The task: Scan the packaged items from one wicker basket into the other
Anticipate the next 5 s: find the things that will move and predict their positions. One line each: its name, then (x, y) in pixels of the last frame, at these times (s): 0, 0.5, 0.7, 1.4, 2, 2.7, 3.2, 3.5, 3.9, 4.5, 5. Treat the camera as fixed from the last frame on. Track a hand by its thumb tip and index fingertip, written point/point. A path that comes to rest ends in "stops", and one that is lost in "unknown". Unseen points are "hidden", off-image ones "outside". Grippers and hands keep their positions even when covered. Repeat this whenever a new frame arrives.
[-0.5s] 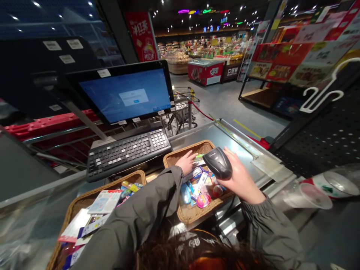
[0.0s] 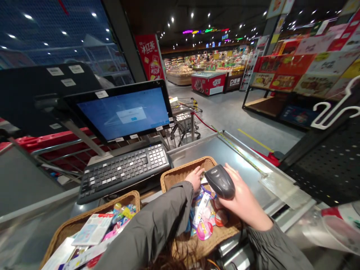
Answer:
black handheld barcode scanner: (220, 181) (218, 184) (218, 192) (172, 242) outside outside outside (127, 267) (168, 234) (227, 205) (230, 193)
flat pink packet: hidden hidden (193, 179) (134, 210) (81, 230) (72, 232) (95, 230) (108, 228) stops
right hand: (221, 193)/(217, 172) (217, 196)/(215, 173) (216, 204)/(214, 178) (177, 260)/(165, 228) outside outside/(102, 269) outside/(117, 262) outside/(121, 253) (171, 258)/(166, 222) (224, 223)/(222, 194) (228, 209)/(226, 182)

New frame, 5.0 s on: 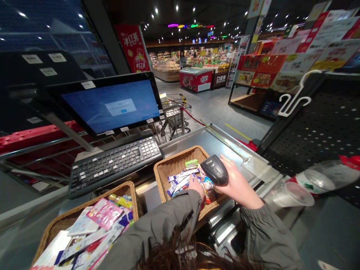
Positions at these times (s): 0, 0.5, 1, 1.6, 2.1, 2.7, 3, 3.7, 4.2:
black handheld barcode scanner: (215, 170) (214, 169) (194, 176) (146, 209) (121, 229) (116, 242) (115, 238) (127, 222) (136, 220)
small rounded pink and white packet: hidden hidden (169, 158) (120, 188) (101, 202) (102, 202) (103, 201) (118, 210) (118, 210)
right hand: (214, 182)/(212, 162) (212, 180)/(209, 164) (195, 188)/(190, 169) (155, 222)/(138, 202) (133, 247)/(114, 224) (127, 260)/(109, 238) (125, 256)/(107, 236) (137, 239)/(121, 217) (144, 238)/(130, 213)

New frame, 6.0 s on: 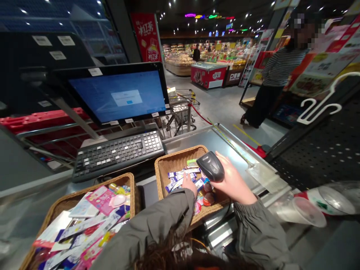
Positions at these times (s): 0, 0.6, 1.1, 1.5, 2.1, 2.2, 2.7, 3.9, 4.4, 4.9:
black handheld barcode scanner: (211, 167) (209, 165) (173, 170) (141, 188) (112, 204) (108, 207) (110, 204) (204, 172) (211, 160) (213, 157)
white and blue stick packet: (183, 182) (187, 162) (149, 160) (121, 171) (93, 185) (90, 187) (89, 204) hidden hidden hidden
left hand: (195, 190)/(196, 189) (175, 167)/(178, 166) (130, 170)/(137, 165) (102, 186)/(110, 177) (72, 204)/(81, 194) (69, 206)/(78, 196) (70, 224)/(79, 216) (178, 180)/(179, 177) (195, 173)/(196, 171) (198, 192)/(195, 183)
right hand: (209, 179)/(207, 157) (206, 178)/(207, 156) (178, 185)/(168, 166) (148, 203)/(136, 186) (121, 219)/(106, 206) (117, 223)/(102, 210) (119, 220)/(104, 206) (199, 186)/(203, 163) (209, 172)/(208, 154) (211, 169)/(209, 151)

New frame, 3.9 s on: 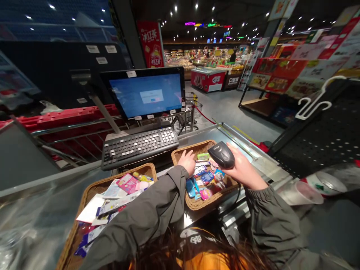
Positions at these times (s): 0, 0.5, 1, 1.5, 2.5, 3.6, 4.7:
black handheld barcode scanner: (222, 155) (226, 147) (226, 146) (234, 146) (174, 179) (152, 198) (219, 163)
long blue packet: (206, 178) (206, 178) (210, 174) (213, 161) (147, 157) (126, 189) hidden
left hand: (194, 168)/(194, 166) (207, 164)/(206, 163) (210, 181)/(206, 174) (210, 161)/(204, 157) (139, 164)/(136, 159) (123, 195)/(119, 190) (188, 176)/(187, 172)
right hand: (218, 166)/(220, 148) (224, 157)/(223, 143) (225, 155)/(223, 141) (231, 156)/(231, 140) (182, 189)/(168, 174) (159, 211)/(145, 194) (218, 175)/(215, 154)

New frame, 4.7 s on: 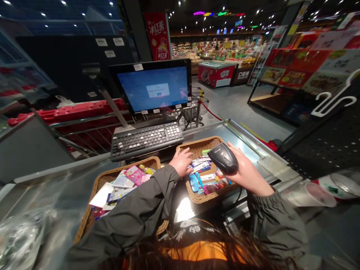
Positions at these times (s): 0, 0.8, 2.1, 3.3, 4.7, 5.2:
black handheld barcode scanner: (223, 158) (236, 147) (175, 174) (161, 190) (219, 162) (232, 151)
white and blue stick packet: (200, 162) (207, 156) (153, 154) (132, 176) hidden hidden
left hand: (192, 171)/(191, 167) (204, 164)/(206, 161) (143, 160)/(148, 157) (122, 180)/(128, 176) (190, 177)/(187, 173) (199, 160)/(198, 160)
right hand: (222, 170)/(220, 149) (235, 157)/(233, 140) (182, 184)/(173, 171) (168, 203)/(155, 186) (219, 174)/(215, 155) (232, 163)/(227, 146)

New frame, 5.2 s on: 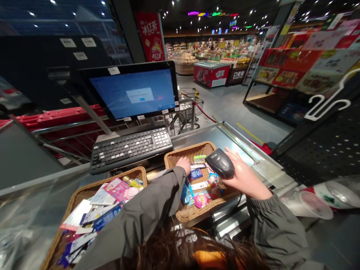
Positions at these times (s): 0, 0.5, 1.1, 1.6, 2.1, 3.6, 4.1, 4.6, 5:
black handheld barcode scanner: (220, 163) (218, 153) (218, 156) (214, 164) (159, 193) (142, 203) (187, 182) (222, 176) (224, 165)
white and blue stick packet: (196, 167) (195, 168) (197, 167) (184, 163) (142, 161) (113, 202) stops
left hand: (190, 169)/(189, 168) (190, 169)/(188, 165) (192, 165)/(193, 164) (173, 164)/(173, 165) (117, 174)/(118, 173) (90, 223)/(91, 218) (146, 205)/(148, 199) (193, 173)/(192, 168) (194, 169)/(195, 169)
right hand: (221, 177)/(216, 157) (219, 165)/(213, 150) (218, 167)/(214, 150) (215, 175)/(209, 160) (167, 203)/(153, 186) (150, 219)/(136, 201) (186, 197)/(181, 173) (219, 189)/(218, 167) (224, 177)/(221, 156)

